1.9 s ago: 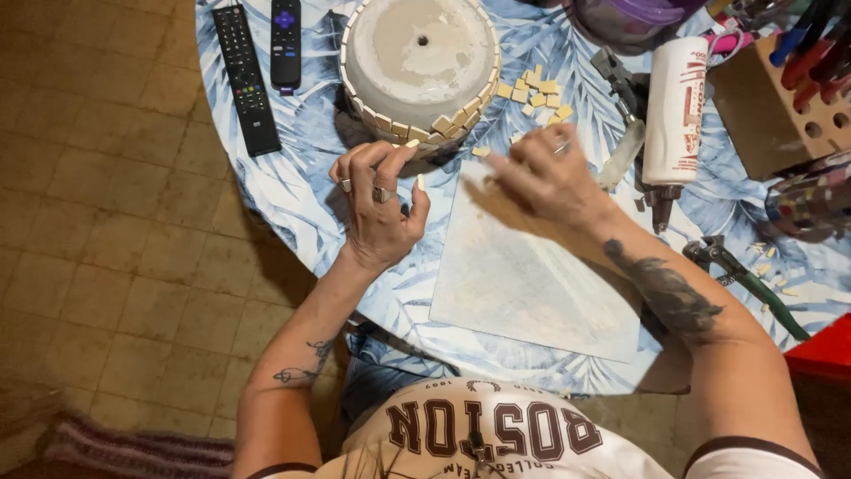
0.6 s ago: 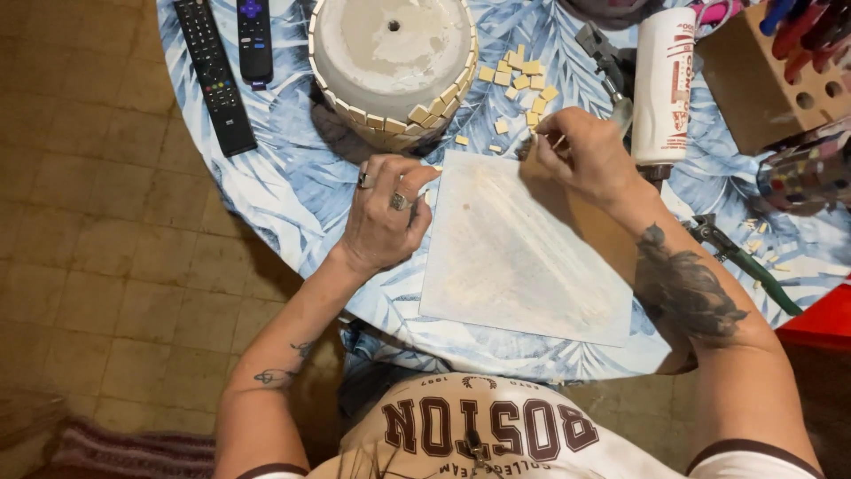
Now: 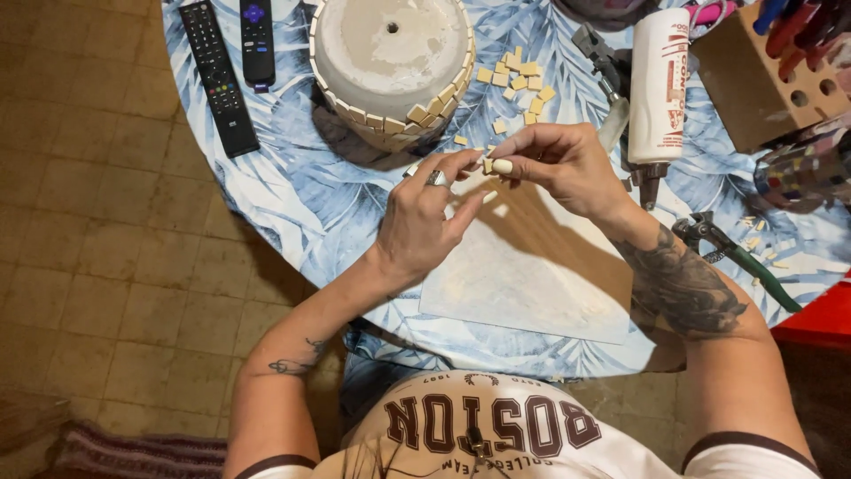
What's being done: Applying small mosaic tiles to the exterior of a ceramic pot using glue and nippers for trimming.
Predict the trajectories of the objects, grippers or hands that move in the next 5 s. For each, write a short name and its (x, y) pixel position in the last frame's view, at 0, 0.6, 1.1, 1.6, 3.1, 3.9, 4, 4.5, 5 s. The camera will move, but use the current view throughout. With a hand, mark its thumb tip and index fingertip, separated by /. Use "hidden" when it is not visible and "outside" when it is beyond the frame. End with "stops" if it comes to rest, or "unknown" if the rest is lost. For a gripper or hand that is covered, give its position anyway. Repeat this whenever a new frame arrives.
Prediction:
green-handled tile nippers: (729, 250) (729, 250) (729, 250) (729, 250) (650, 226) (624, 193) (624, 192) (626, 187) (620, 184)
left hand: (480, 192)/(476, 152) (478, 179)/(489, 174) (543, 184)/(527, 202) (548, 169)/(537, 189) (615, 169)/(603, 190) (582, 139)/(575, 159) (580, 140)/(574, 160) (580, 137)/(576, 155) (571, 135)/(570, 155)
right hand: (497, 168)/(496, 153) (506, 177)/(506, 158) (652, 226)/(668, 241) (696, 278)/(715, 292) (648, 262)/(655, 224) (627, 229)/(630, 194) (630, 230)/(629, 196) (638, 225)/(634, 189) (628, 224)/(630, 190)

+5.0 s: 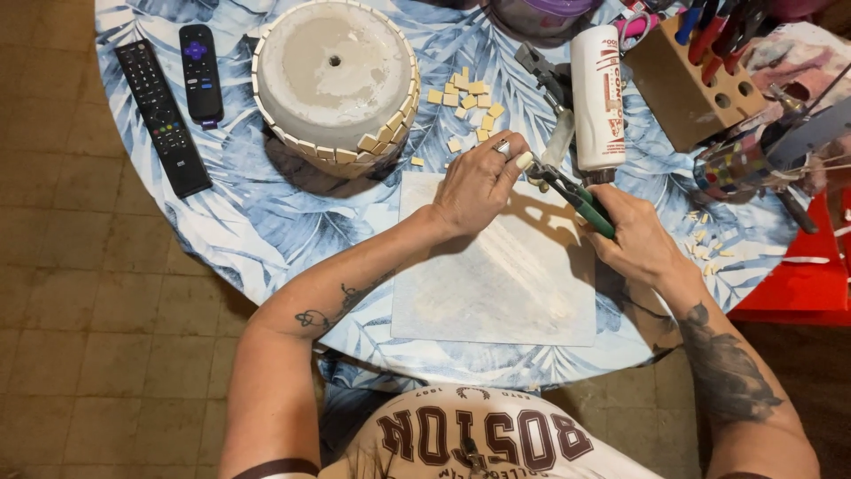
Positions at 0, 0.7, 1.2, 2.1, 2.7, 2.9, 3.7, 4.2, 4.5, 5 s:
green-handled tile nippers: (572, 193) (572, 188) (612, 167) (583, 156) (584, 159) (584, 161) (589, 210) stops
left hand: (518, 152)/(520, 171) (519, 147)/(520, 167) (525, 159)/(529, 174) (531, 173)/(537, 188) (523, 184)/(533, 188) (524, 179)/(535, 186) (523, 170)/(508, 184) (527, 175)/(519, 176) (525, 177)/(522, 179) (528, 178)/(522, 186)
right hand: (585, 229)/(582, 196) (590, 218)/(585, 195) (557, 200)/(571, 184) (547, 174)/(557, 158) (535, 185)/(558, 158) (531, 184)/(554, 158) (603, 228)/(591, 207) (599, 232)/(586, 202) (597, 230)/(593, 220) (603, 230)/(597, 222)

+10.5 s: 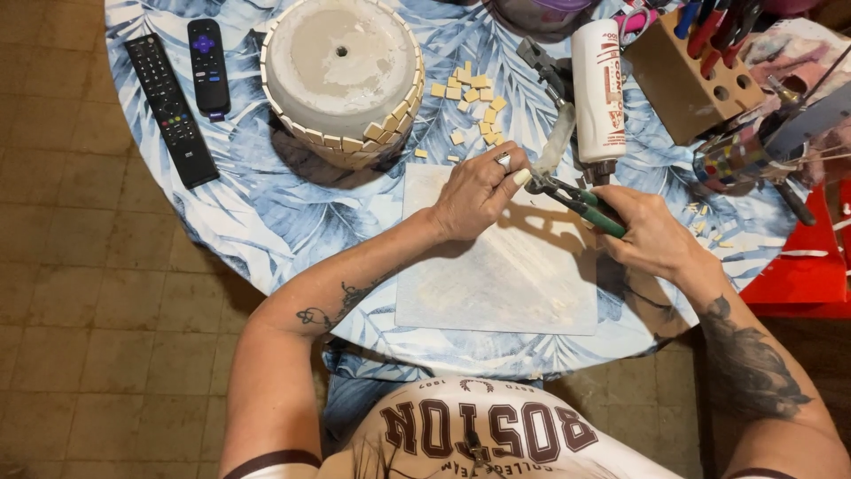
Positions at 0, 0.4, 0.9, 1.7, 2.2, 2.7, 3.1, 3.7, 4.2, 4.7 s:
green-handled tile nippers: (574, 198) (574, 199) (573, 200) (606, 166) (606, 166) (602, 169) (647, 187) (685, 253) stops
left hand: (524, 171)/(513, 182) (524, 173)/(512, 184) (524, 173)/(512, 183) (540, 185)/(541, 201) (538, 185)/(534, 204) (525, 178)/(526, 204) (530, 176)/(527, 194) (481, 249)/(483, 248) (398, 256)/(404, 281) (351, 228)/(368, 250)
right hand: (601, 227)/(589, 210) (606, 225)/(593, 214) (597, 226)/(585, 200) (550, 195)/(566, 179) (552, 196)/(562, 177) (553, 198)/(559, 180) (616, 219)/(642, 199) (607, 252)/(626, 232) (593, 243)/(594, 226) (607, 223)/(596, 213)

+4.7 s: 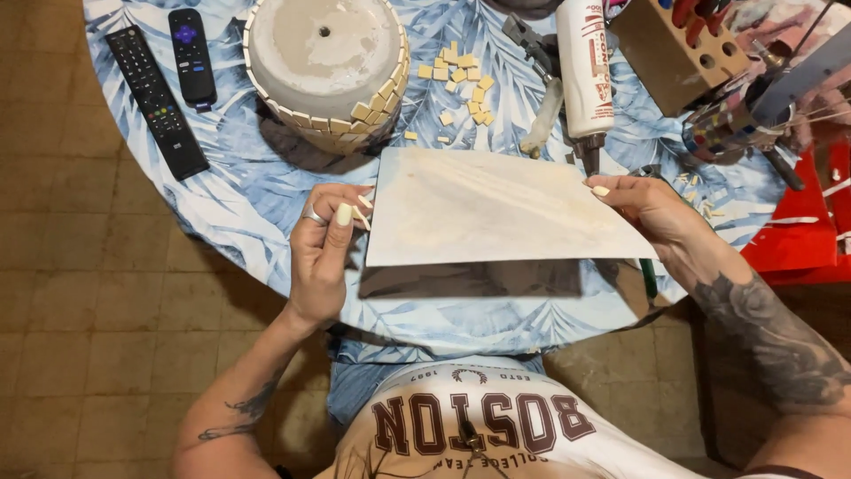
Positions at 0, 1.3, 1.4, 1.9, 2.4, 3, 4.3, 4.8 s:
pale sandpaper sheet: (495, 209) (475, 226) stops
left hand: (344, 206)/(362, 229) (468, 230)/(467, 245) (471, 234)/(468, 247) (470, 232)/(470, 250) (479, 195)/(479, 214) (479, 209)/(486, 189) (470, 286)/(478, 250) (471, 286)/(479, 250)
right hand: (599, 196)/(589, 187) (497, 178)/(478, 159) (496, 164)/(478, 141) (517, 140)/(509, 132) (495, 191)/(495, 217) (497, 184)/(493, 212) (525, 249)/(536, 254) (447, 182)/(460, 185)

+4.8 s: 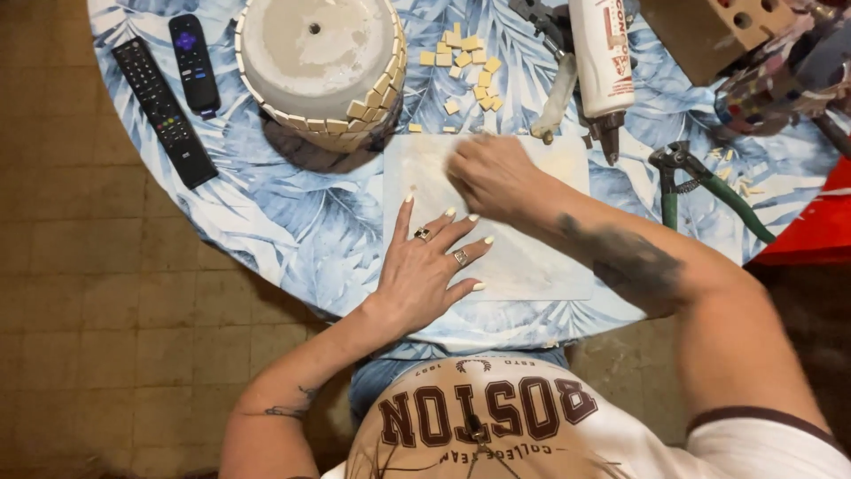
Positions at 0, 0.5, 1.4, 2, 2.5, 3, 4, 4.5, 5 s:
small yellow mosaic tile: hidden hidden (528, 213) (513, 223) (511, 220) hidden hidden (515, 205) (507, 208)
left hand: (480, 282)/(487, 244) (481, 283)/(486, 247) (521, 238)/(522, 196) (509, 230)/(509, 217) (506, 237)/(501, 207) (488, 283)/(492, 247) (488, 287)/(491, 251) (514, 233)/(515, 185) (505, 230)/(511, 195)
right hand: (451, 175)/(465, 177) (438, 158)/(449, 166) (538, 195)/(522, 218) (531, 221)/(504, 231) (520, 215)/(510, 239) (508, 213)/(518, 215) (484, 205)/(500, 207) (522, 198)/(518, 224) (518, 204)/(508, 237)

